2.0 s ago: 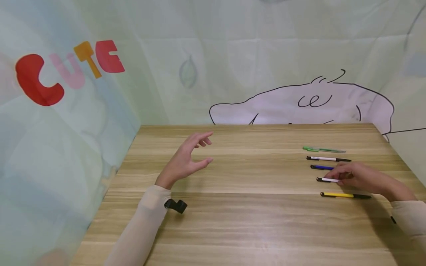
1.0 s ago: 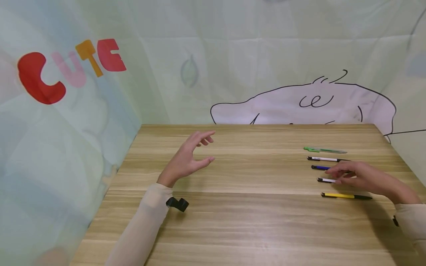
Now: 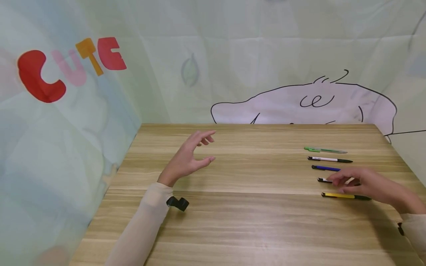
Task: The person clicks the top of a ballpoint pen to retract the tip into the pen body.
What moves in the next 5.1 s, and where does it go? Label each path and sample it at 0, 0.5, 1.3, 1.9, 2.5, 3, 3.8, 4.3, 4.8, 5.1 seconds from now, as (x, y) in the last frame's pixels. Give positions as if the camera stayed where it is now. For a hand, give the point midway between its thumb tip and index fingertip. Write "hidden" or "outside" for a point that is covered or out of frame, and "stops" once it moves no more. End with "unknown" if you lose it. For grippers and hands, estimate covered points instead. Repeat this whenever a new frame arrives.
yellow and black ballpoint pen: (347, 196) (346, 196) (344, 193) (337, 179) (325, 168) (314, 161) (294, 151) (287, 147) (282, 143) (280, 142)
left hand: (208, 145) (207, 145) (208, 145) (211, 144) (219, 141) (226, 138) (239, 135) (248, 133) (254, 132) (258, 131)
right hand: (322, 185) (324, 193) (324, 192) (319, 176) (309, 165) (300, 159) (281, 147) (277, 142) (273, 139) (270, 137)

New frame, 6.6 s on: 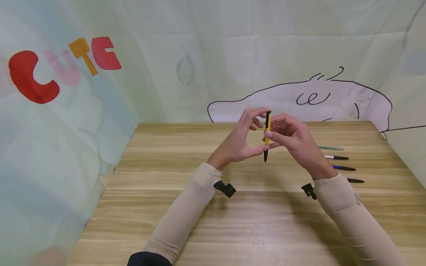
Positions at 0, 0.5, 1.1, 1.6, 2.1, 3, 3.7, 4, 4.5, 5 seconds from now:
yellow and black ballpoint pen: (268, 137) (267, 136) (268, 134) (278, 139) (295, 145) (325, 167) (338, 187) (341, 191) (343, 195) (342, 195)
left hand: (260, 129) (260, 129) (251, 128) (226, 134) (211, 139) (198, 144) stops
right hand: (258, 130) (258, 129) (257, 130) (268, 136) (283, 141) (310, 161) (320, 181) (321, 186) (322, 193) (320, 194)

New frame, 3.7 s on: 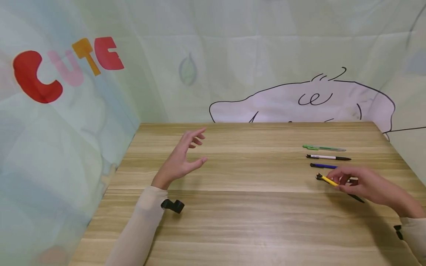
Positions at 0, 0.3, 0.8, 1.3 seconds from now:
yellow and black ballpoint pen: (340, 188) (343, 192) (345, 195) (344, 196)
right hand: (322, 182) (323, 187) (324, 194) (322, 195)

